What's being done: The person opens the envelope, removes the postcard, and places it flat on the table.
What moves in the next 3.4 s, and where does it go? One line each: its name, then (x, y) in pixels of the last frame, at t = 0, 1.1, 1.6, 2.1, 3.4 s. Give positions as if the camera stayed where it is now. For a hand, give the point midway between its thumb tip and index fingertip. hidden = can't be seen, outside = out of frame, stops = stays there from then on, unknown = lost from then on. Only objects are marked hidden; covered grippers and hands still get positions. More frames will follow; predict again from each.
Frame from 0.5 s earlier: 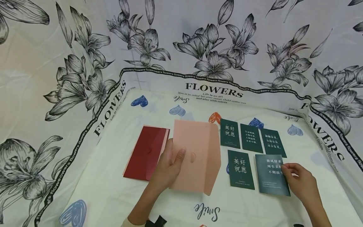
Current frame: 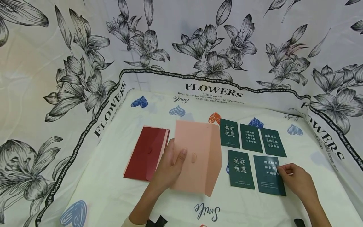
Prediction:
pink envelope: (194, 158) (206, 166) (204, 168) (205, 168) (172, 155)
left hand: (182, 145) (195, 153) (196, 158) (193, 156) (162, 140)
right hand: (279, 169) (225, 164) (215, 167) (216, 167) (211, 164)

